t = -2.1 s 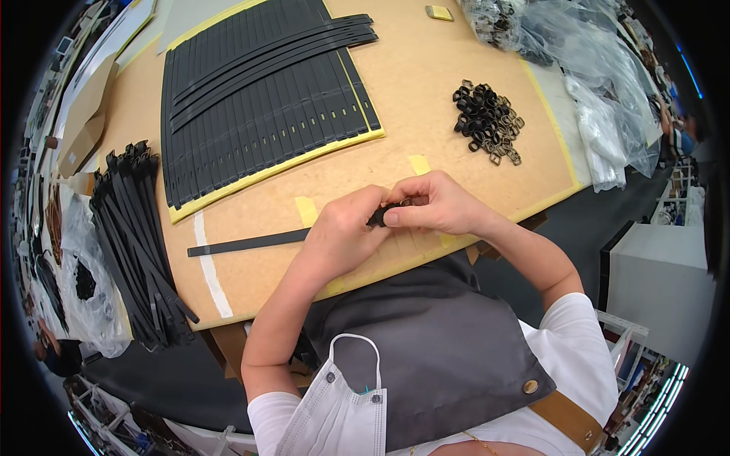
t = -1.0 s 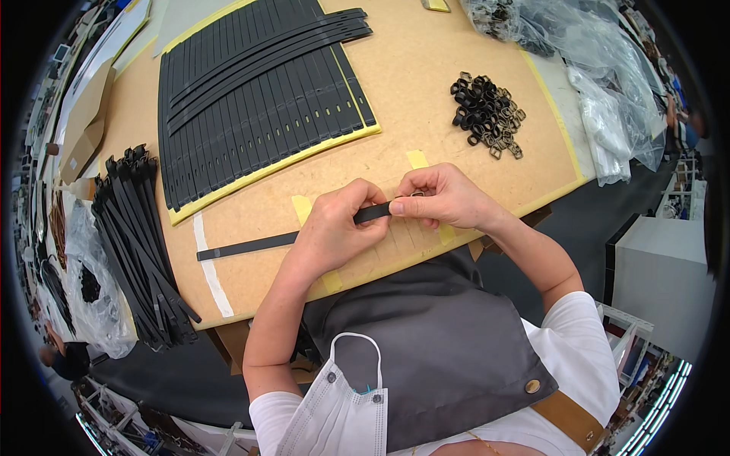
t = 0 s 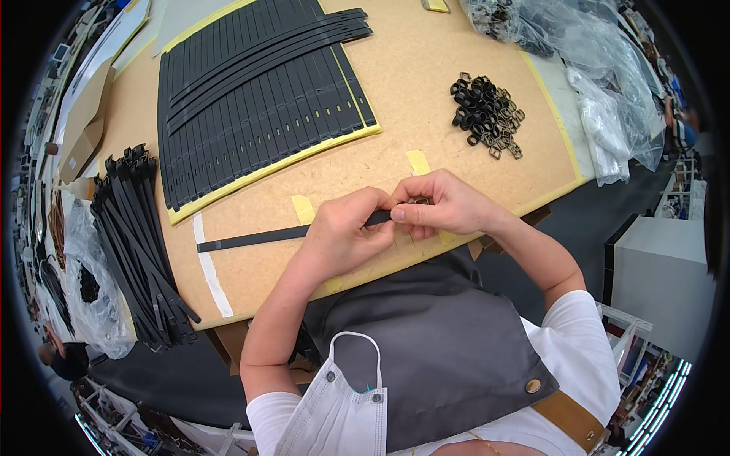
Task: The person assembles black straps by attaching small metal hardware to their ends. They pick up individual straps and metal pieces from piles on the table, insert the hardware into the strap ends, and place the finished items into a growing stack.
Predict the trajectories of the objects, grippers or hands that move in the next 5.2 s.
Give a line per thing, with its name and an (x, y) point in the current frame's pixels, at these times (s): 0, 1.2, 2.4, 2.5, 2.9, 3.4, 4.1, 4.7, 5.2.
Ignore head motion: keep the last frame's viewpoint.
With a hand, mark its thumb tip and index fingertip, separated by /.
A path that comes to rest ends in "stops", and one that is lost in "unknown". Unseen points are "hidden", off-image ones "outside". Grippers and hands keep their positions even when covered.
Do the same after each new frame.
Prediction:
bunch of black straps: (262, 58) (262, 58) (260, 51) (259, 52) (243, 98) (293, 196) (292, 188) stops
yellow-edged board of black straps: (258, 101) (258, 101) (258, 101) (258, 101) (258, 101) (258, 101) (245, 77) (286, 62) (287, 50)
left hand: (387, 222)/(386, 207) (372, 226)/(379, 202) (270, 66)/(237, 45) (273, 70)/(236, 41) (186, 138)/(183, 89) (276, 233)/(264, 192) (175, 145)/(163, 159) (212, 126)/(236, 138) (343, 100)/(378, 112)
right hand: (393, 212)/(394, 220) (374, 95)/(376, 88) (337, 28)/(345, 33) (335, 24)/(344, 30) (361, 81)/(371, 92) (386, 177)/(394, 179) (357, 68)/(361, 80) outside/(398, 16) outside

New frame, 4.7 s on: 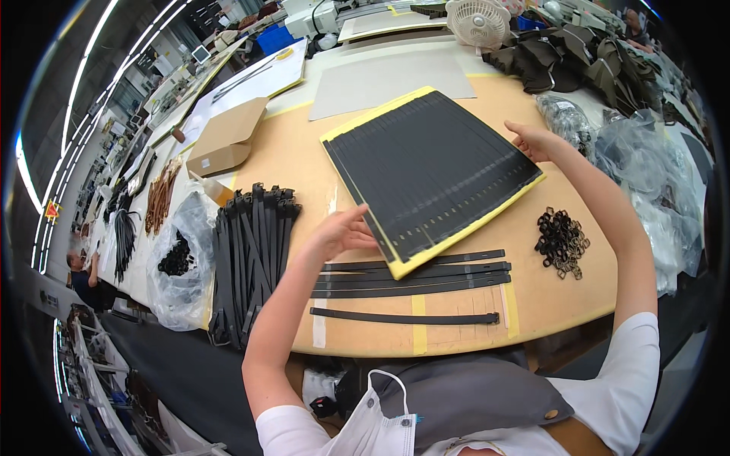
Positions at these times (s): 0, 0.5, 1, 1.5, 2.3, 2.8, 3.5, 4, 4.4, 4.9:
yellow-edged board of black straps: (428, 173) (430, 164) (409, 175) (417, 173) stops
black slotted strap: hidden hidden hidden hidden (419, 271) (416, 295) (413, 280) (430, 286) stops
small black keeper loop: hidden hidden hidden hidden hidden hidden (545, 263) (513, 273) (485, 281) (473, 282)
left hand: (368, 204)/(379, 219) (467, 217)/(487, 231) (465, 222)/(489, 226) (426, 228)/(437, 223) (402, 281)/(386, 242) (452, 300)/(465, 273) (465, 274)/(469, 262) (485, 285)/(490, 275) stops
right hand: (505, 121)/(511, 151) (473, 94)/(494, 102) (423, 102)/(437, 104) (502, 161)/(501, 157) (494, 251)/(498, 244) (483, 280)/(482, 280) (547, 269)/(550, 265) (522, 271)/(509, 266) (499, 275)/(496, 272) (559, 281)/(561, 277)

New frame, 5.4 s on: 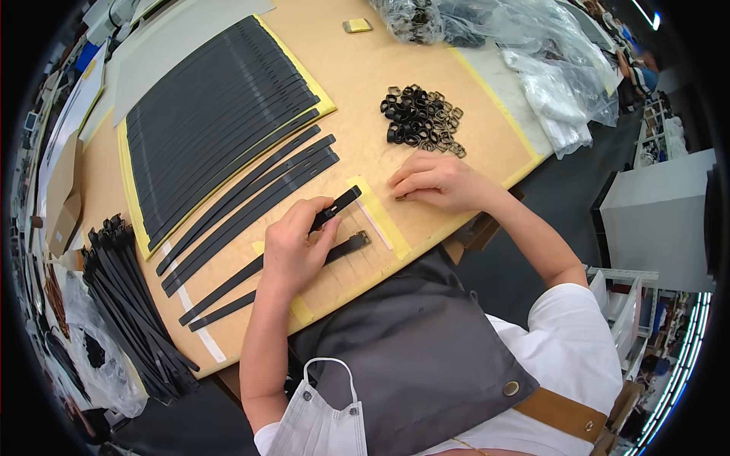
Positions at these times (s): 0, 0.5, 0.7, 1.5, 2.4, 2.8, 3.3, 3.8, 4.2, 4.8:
black slotted strap: (274, 255) (271, 257) (274, 261) (272, 272) (266, 265) stops
small black keeper loop: (319, 218) (319, 221) (321, 225) (333, 247) (337, 221) (336, 222) hidden hidden hidden hidden
small metal buckle: (398, 194) (398, 195) (395, 207) (353, 236) (346, 214) (345, 217) (353, 211) (360, 207) stops
left hand: (336, 218)/(330, 200) (338, 221)/(330, 205) (345, 229)/(337, 213) (352, 247)/(344, 232) (339, 234)/(328, 219) stops
right hand: (410, 192)/(400, 189) (408, 203)/(404, 197) (405, 211)/(405, 205) (358, 237)/(358, 230) (347, 204)/(346, 198) (365, 199)/(348, 200) (338, 227)/(343, 227) stops

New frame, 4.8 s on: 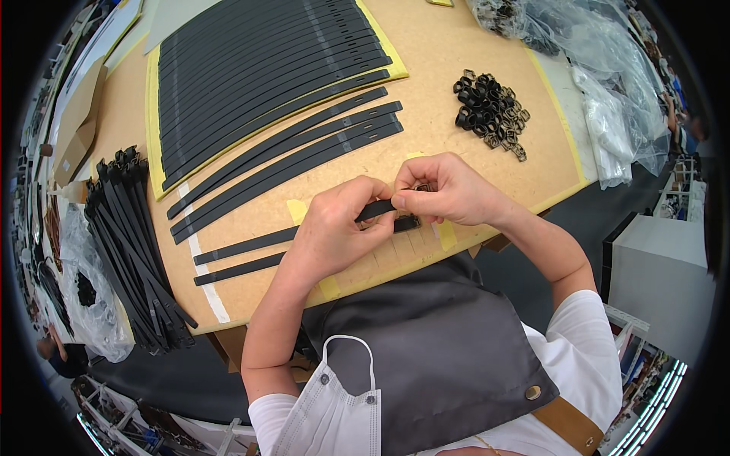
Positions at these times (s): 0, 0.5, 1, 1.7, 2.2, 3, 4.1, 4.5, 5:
black slotted strap: hidden hidden (284, 168) (287, 208) (285, 201) (287, 211) (309, 218) (306, 218) (303, 218)
small metal buckle: (422, 188) (418, 198) (428, 198) (430, 208) stops
small black keeper loop: hidden hidden hidden (459, 121) (426, 153) (405, 155) hidden hidden hidden
left hand: (387, 213)/(384, 198) (382, 223)/(391, 192) (380, 219)/(386, 208) (358, 181)/(346, 175) (367, 174)/(357, 161) (372, 181)/(363, 163) (367, 193)/(364, 183) (363, 194)/(362, 181) (375, 196)/(368, 184)
right hand: (394, 202)/(400, 204) (392, 207)/(393, 214) (396, 144)/(405, 139) (465, 128)/(462, 112) (443, 156)/(432, 154) (413, 152)/(402, 146) (493, 149)/(495, 137) (484, 163)/(484, 157) (475, 171)/(473, 163)

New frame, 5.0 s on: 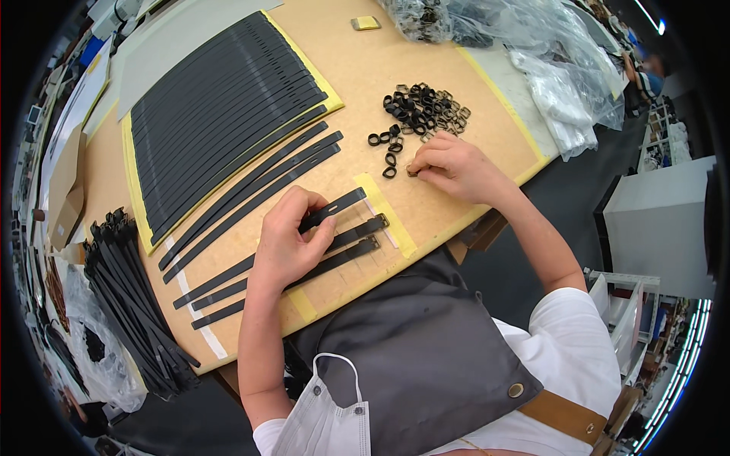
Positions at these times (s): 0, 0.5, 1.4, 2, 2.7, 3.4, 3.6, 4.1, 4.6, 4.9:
small metal buckle: (412, 171) (398, 189) (354, 197) (355, 212) (355, 205) (363, 210) (364, 208) (367, 200) stops
left hand: (330, 220)/(321, 211) (341, 226)/(332, 213) (339, 219)/(328, 208) (349, 230)/(339, 218) (342, 227)/(329, 208) (345, 231)/(342, 211) (348, 229)/(344, 209) (338, 229)/(329, 215) stops
right hand: (424, 177)/(420, 171) (401, 192)/(406, 185) (362, 201)/(359, 190) (352, 219)/(348, 204) (357, 199)/(355, 191) (353, 224)/(344, 213) (344, 223)/(350, 222) (343, 216)/(351, 217) stops

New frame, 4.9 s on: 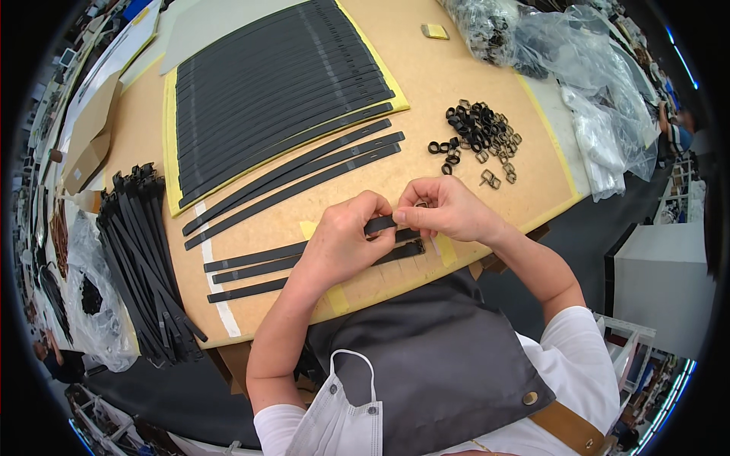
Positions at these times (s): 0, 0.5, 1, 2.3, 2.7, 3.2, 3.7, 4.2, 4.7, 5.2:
black slotted strap: hidden hidden hidden hidden hidden hidden (291, 195) (291, 191) (286, 210) (292, 208)
small metal buckle: (422, 204) hidden hidden hidden hidden hidden hidden (426, 214) (427, 221) (427, 228)
left hand: (390, 227)/(384, 213) (390, 229)/(383, 212) (391, 230)/(384, 214) (394, 230)/(387, 211) (387, 230)/(386, 203) (380, 227)/(381, 199) (399, 228)/(389, 243) (379, 229)/(379, 223) (363, 197)/(360, 184) (372, 188)/(362, 182)
right hand: (396, 216)/(403, 219) (392, 213)/(397, 217) (396, 221)/(395, 215) (391, 217)/(391, 225) (384, 217)/(365, 212) (394, 222)/(395, 216) (397, 226)/(396, 227) (404, 157)/(407, 156) (386, 192)/(390, 183) (431, 161)/(422, 156)

